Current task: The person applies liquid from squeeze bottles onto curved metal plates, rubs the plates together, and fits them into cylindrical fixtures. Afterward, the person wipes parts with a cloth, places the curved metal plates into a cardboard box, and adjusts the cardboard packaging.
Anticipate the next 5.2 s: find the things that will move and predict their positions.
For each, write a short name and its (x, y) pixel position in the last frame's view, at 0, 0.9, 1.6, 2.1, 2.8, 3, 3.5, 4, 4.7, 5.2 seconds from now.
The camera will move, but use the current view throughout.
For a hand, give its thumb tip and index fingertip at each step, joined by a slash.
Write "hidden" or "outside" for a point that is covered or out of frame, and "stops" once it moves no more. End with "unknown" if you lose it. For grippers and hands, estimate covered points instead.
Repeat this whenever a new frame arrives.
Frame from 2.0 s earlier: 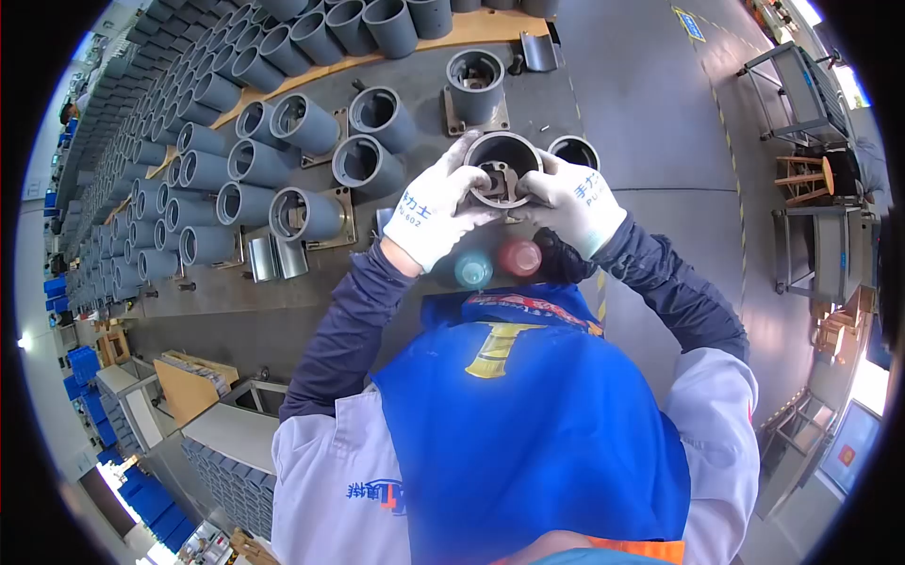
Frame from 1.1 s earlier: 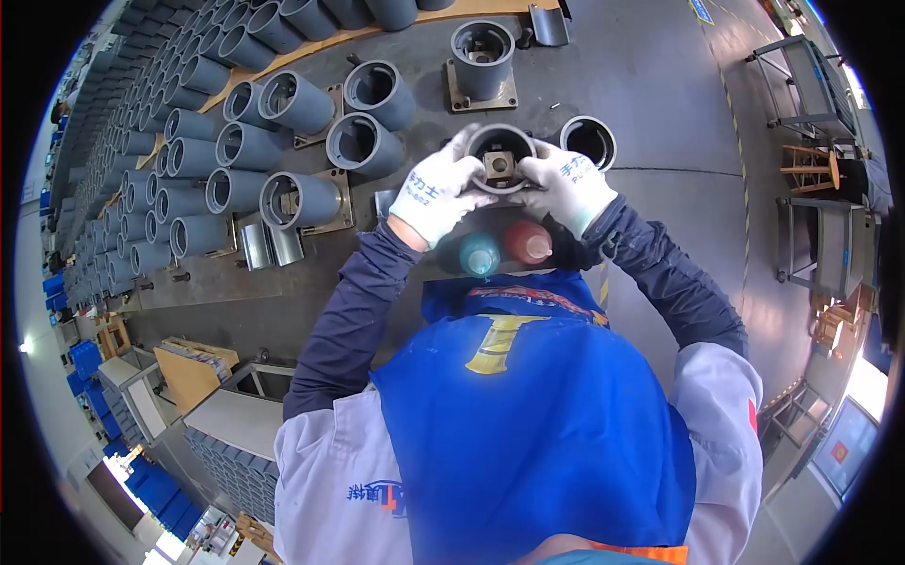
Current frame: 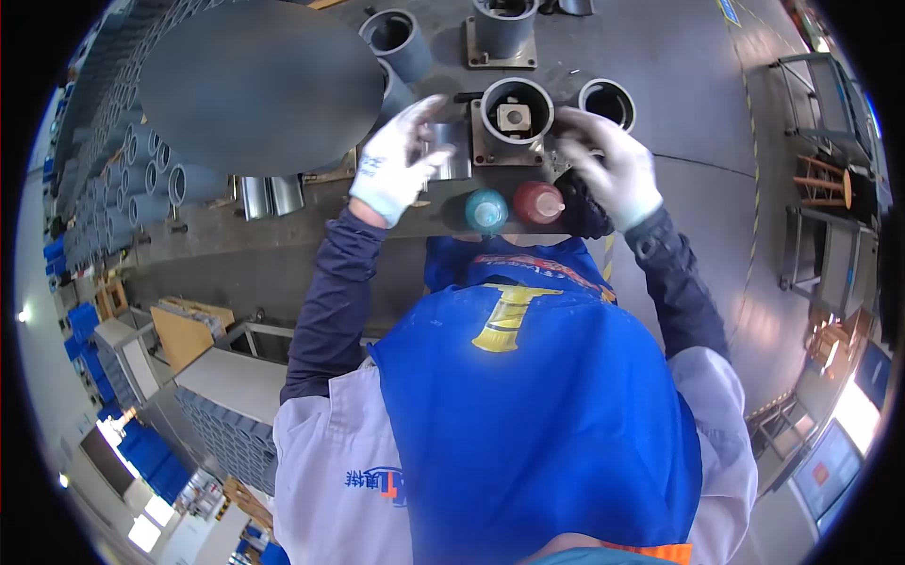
teal squeeze bottle: (486, 210) (486, 210) (411, 305) (284, 451) (495, 302) (460, 252) (452, 219) stops
red squeeze bottle: (539, 202) (539, 202) (539, 202) (539, 202) (539, 202) (539, 202) (539, 202) (550, 235) (467, 408) (435, 440)
curved gray metal plate: hidden (373, 192) (299, 307) (313, 324) (322, 304) (314, 298) (321, 280) (340, 250) (354, 294) (353, 303)
left hand: (449, 157)/(439, 109) (386, 230)/(354, 160) (306, 362)/(321, 269) (343, 381)/(312, 280) (345, 367)/(322, 268) (330, 366)/(327, 263) (320, 346)/(320, 216) (338, 315)/(341, 211) (370, 374)/(362, 248) (363, 387)/(365, 258)
right hand: (568, 145)/(566, 120) (524, 220)/(476, 245) (415, 346)/(442, 238) (301, 477)/(307, 386) (560, 310)/(526, 243) (491, 223)/(458, 225) (560, 213)/(523, 217) (562, 257)/(547, 207) (431, 459)/(559, 302) (439, 499)/(575, 365)

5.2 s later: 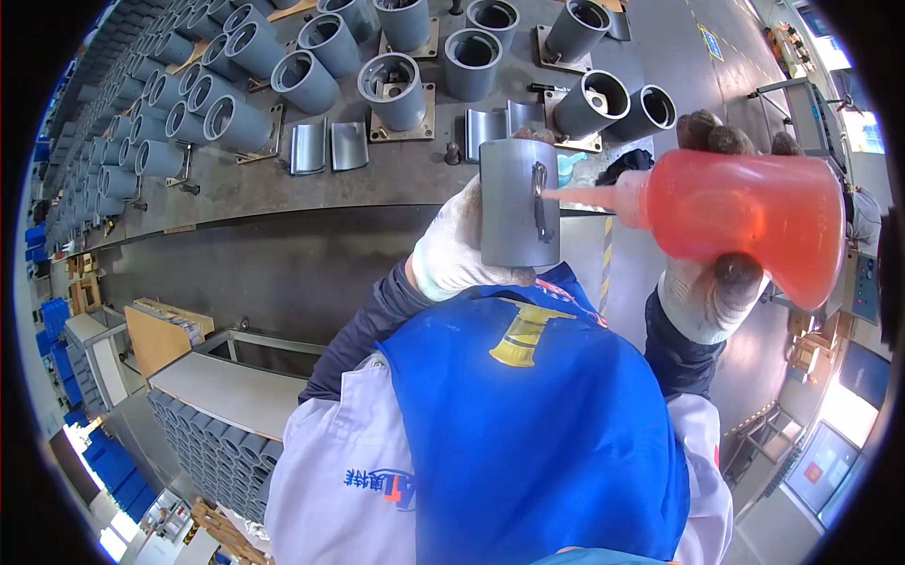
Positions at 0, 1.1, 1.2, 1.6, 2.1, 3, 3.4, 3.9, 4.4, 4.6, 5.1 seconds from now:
red squeeze bottle: (735, 212) (602, 173) stops
curved gray metal plate: (519, 202) (385, 184) (389, 187) (374, 197) (407, 194) (498, 175) (526, 184) (593, 181) (619, 155) (653, 154) (659, 159)
curved gray metal plate: (485, 129) (485, 129) (485, 129) (469, 132) (428, 199) (547, 181) (565, 183) (613, 184) (690, 153) (700, 156) (684, 163)
left hand: (531, 293)/(520, 168) (381, 237)/(377, 161) (382, 239)/(385, 175) (363, 254)/(375, 172) (444, 249)/(430, 151) (519, 249)/(504, 142) (557, 259)/(556, 162) (612, 241)/(594, 146) (660, 195)/(615, 141) (680, 198)/(644, 132) (689, 218)/(651, 134)
right hand: (762, 249)/(771, 157) (564, 203)/(549, 205) (491, 199)/(492, 171) (484, 157)/(480, 102) (442, 268)/(386, 134) (544, 236)/(539, 121) (556, 246)/(546, 122) (609, 237)/(608, 128) (732, 188)/(673, 123) (742, 197)/(684, 117) (679, 213)/(677, 120)

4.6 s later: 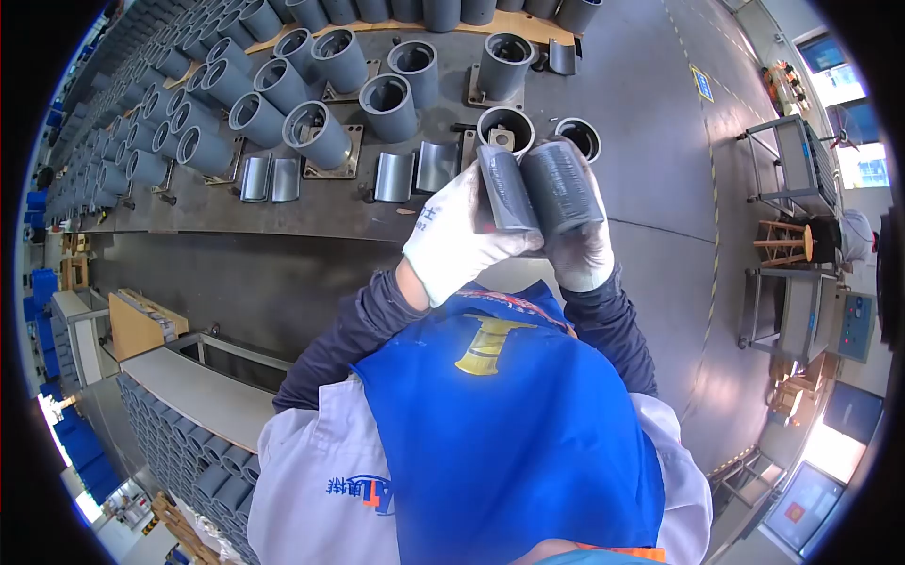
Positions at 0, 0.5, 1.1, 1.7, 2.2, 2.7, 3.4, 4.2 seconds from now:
curved gray metal plate: (506, 189) (502, 194) (454, 148) (421, 137) (444, 118) (499, 125) hidden hidden
curved gray metal plate: (561, 186) (561, 196) (577, 149) (524, 114) (506, 125) hidden hidden hidden
left hand: (534, 235)/(503, 167) (529, 257)/(510, 167) (449, 181)/(459, 120) (403, 156)/(425, 126) (438, 138)/(451, 108) (520, 119)/(502, 137) (523, 158)/(498, 98) (521, 160)/(507, 103)
right hand: (603, 229)/(563, 145) (549, 253)/(552, 149) (611, 175)/(565, 130) (540, 105)/(543, 80) (487, 110)/(507, 88) (542, 218)/(543, 195) (541, 223)/(539, 198) (536, 206)/(542, 184)

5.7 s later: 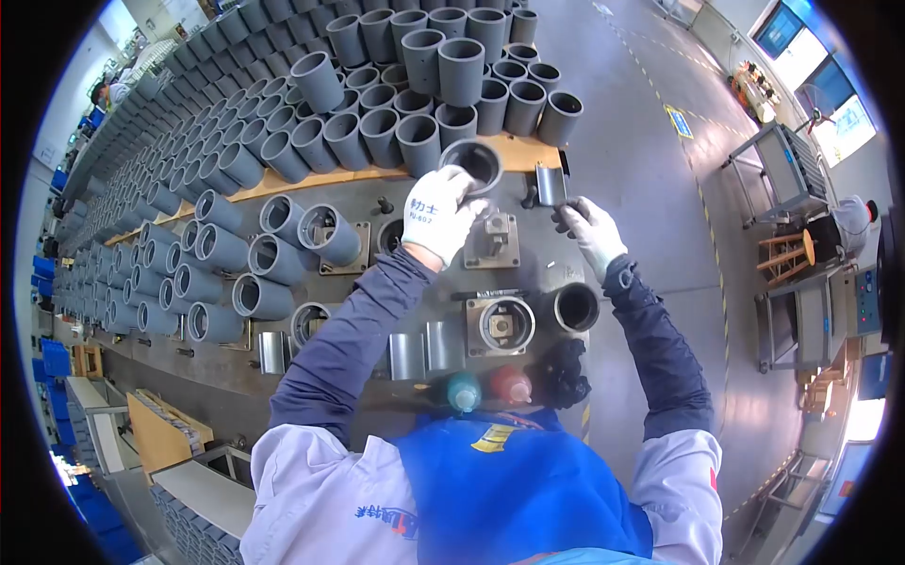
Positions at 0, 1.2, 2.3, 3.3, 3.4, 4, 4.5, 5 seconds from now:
red squeeze bottle: (509, 386) (509, 386) (509, 386) (509, 386) (509, 386) (502, 399) (512, 455) outside
gray cylindrical housing: (470, 169) (426, 207) stops
gray cylindrical housing: (461, 71) (483, 200) (499, 217) stops
curved gray metal plate: (407, 356) (407, 356) (407, 356) (407, 356) (413, 356) (444, 353) (343, 460) (380, 502)
left hand: (483, 204)/(469, 191) (485, 251)/(465, 221) (490, 245)/(481, 218) (461, 302)/(456, 269) (449, 350)/(450, 316) (438, 375)/(435, 325) (388, 486)/(365, 412) (407, 528)/(402, 461)
right hand: (565, 211)/(558, 210) (558, 201)/(536, 200) (514, 245)/(518, 225) (572, 267)/(567, 256) (592, 328)/(581, 332) (524, 366)/(493, 386) (558, 423)/(537, 392) outside/(503, 524)

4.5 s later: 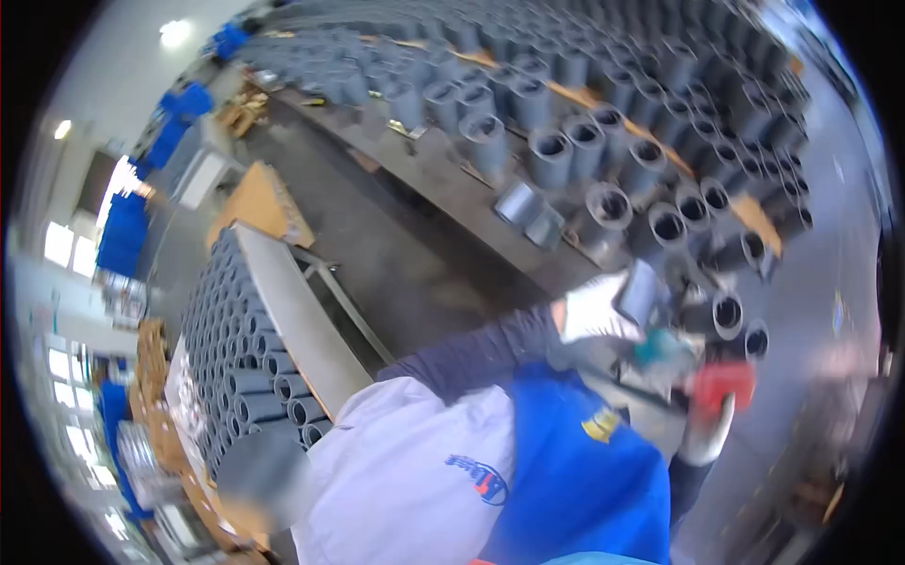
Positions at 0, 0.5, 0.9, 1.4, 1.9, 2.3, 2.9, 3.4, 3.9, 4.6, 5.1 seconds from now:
teal squeeze bottle: (658, 347) (658, 347) (658, 347) (658, 347) (658, 347) (654, 343) (723, 339) (718, 345) (720, 385) (688, 356) (724, 367)
red squeeze bottle: (721, 384) (745, 389) (734, 384) (741, 398) (702, 362) (694, 353) stops
curved gray metal plate: (639, 294) (643, 348) (642, 351) (645, 343) (619, 300) (609, 297) (616, 314) (622, 319) (625, 318) (619, 318) (626, 325)
left hand: (641, 345)/(654, 281) (624, 395)/(659, 334) (621, 397)/(658, 330) (628, 390)/(654, 326) (611, 330)/(619, 285) (604, 336)/(619, 273) (598, 364)/(631, 297) (598, 371)/(639, 300) (608, 368)/(639, 303) (605, 353)/(627, 304) (609, 367)/(635, 311)
right hand: (729, 398)/(724, 369) (734, 423)/(780, 371) (712, 421)/(769, 365) (750, 422)/(759, 396) (691, 383)/(674, 372) (676, 340)/(651, 332) (714, 384)/(769, 323) (702, 381)/(769, 330) (721, 428)/(768, 371) (714, 369)/(695, 348) (716, 388)/(756, 360)

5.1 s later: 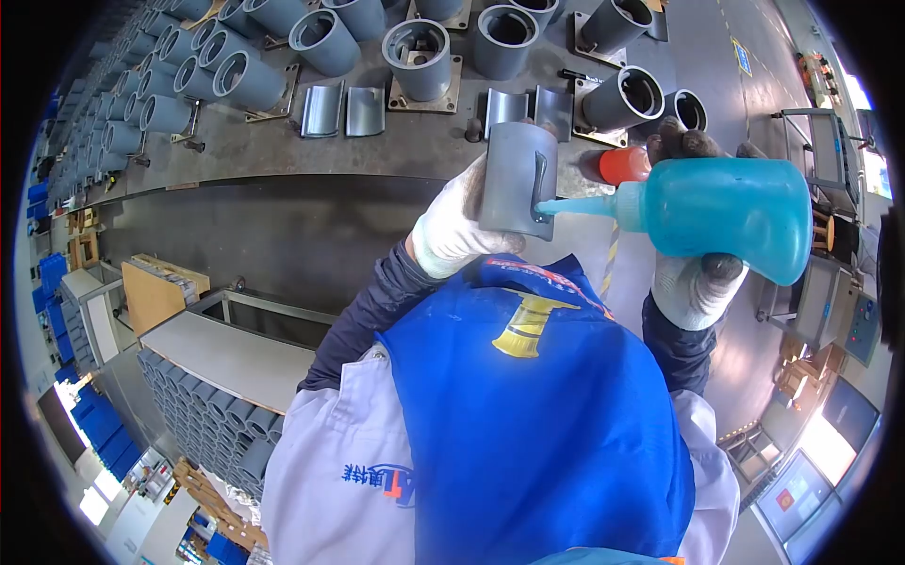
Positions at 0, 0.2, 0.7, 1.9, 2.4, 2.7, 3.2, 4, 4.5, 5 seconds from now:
teal squeeze bottle: (718, 212) (718, 187) (596, 171) (626, 149) (626, 149) (626, 149) (626, 149) hidden hidden hidden
curved gray metal plate: (518, 179) (517, 183) (487, 164) (413, 157) (473, 190) (490, 188) (513, 194) (556, 184) (626, 168) (691, 117)
curved gray metal plate: (506, 109) (506, 109) (506, 109) (503, 119) (498, 200) (553, 184) (589, 180) (620, 171) (654, 177) (731, 133)
left hand: (527, 251)/(521, 150) (523, 256)/(521, 153) (469, 221)/(482, 143) (413, 218)/(418, 136) (503, 259)/(489, 152) (508, 262)/(493, 153) (522, 266)/(514, 158) (588, 255)/(565, 155) (637, 233)/(630, 131) (714, 160)/(674, 93)
right hand: (706, 233)/(732, 155) (729, 227)/(729, 133) (617, 159)/(580, 157) (495, 151)/(510, 71) (497, 272)/(497, 114) (527, 264)/(560, 111) (564, 242)/(585, 104) (585, 257)/(595, 115) (625, 244)/(641, 126) (754, 168)/(713, 105)

